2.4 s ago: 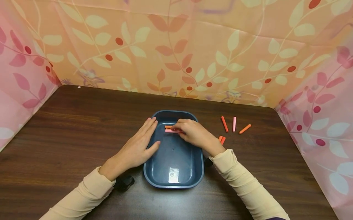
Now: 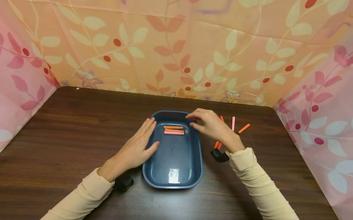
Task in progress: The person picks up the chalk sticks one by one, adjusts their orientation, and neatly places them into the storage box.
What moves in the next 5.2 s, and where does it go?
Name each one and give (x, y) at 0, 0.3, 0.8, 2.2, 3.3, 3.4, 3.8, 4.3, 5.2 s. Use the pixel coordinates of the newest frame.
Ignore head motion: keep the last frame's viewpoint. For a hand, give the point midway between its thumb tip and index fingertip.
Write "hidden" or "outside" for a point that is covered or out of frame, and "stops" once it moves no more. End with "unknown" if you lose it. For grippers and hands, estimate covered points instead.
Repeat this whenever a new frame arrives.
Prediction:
pink chalk stick: (233, 124) (233, 124) (233, 124) (233, 124) (232, 124) (232, 124) (230, 124) (229, 122) (221, 119)
right hand: (188, 122) (195, 120) (207, 120) (229, 121) (231, 120) (230, 121) (229, 123) (229, 122) (222, 120)

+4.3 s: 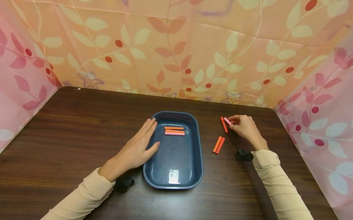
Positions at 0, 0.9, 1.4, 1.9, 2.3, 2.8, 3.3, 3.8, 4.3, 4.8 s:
pink chalk stick: (229, 123) (222, 120) (216, 120) (204, 122) (196, 124) (186, 126) (179, 129) (176, 132) (175, 134) (175, 136)
right hand: (230, 123) (222, 121) (215, 120) (204, 123) (194, 125) (184, 127) (177, 129) (173, 132) (171, 134) (172, 136)

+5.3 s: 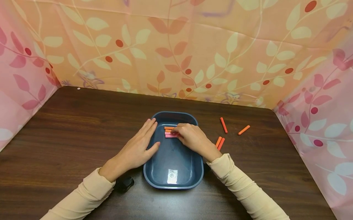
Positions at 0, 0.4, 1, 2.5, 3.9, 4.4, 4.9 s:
red chalk stick: (221, 144) (221, 144) (221, 144) (221, 144) (221, 146) (223, 149) (224, 151)
right hand: (173, 135) (172, 135) (171, 133) (198, 134) (219, 148) (221, 152) (221, 155)

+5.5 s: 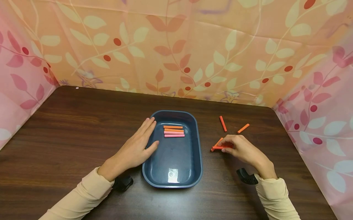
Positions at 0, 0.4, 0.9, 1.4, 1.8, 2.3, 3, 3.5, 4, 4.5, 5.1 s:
red chalk stick: (221, 148) (221, 145) (217, 143) (210, 135) (201, 131) (192, 128) (178, 131) (174, 135) (173, 137) stops
right hand: (220, 150) (219, 147) (215, 145) (209, 137) (201, 133) (190, 131) (178, 133) (172, 136) stops

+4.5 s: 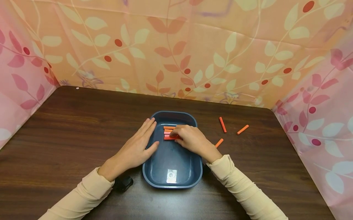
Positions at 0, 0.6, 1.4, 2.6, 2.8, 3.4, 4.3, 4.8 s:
right hand: (172, 139) (172, 139) (175, 134) (194, 123) (198, 122) (208, 120) (217, 122) (221, 123)

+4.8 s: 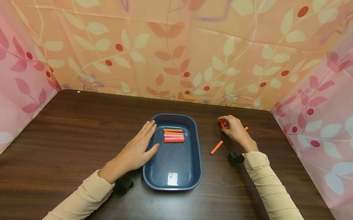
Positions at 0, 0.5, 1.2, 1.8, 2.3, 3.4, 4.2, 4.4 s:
red chalk stick: (222, 125) (221, 126) (219, 125) (217, 126) (213, 126) (195, 129) (182, 134) (179, 136)
right hand: (221, 125) (220, 126) (218, 126) (216, 127) (211, 127) (193, 129) (178, 135) (176, 136)

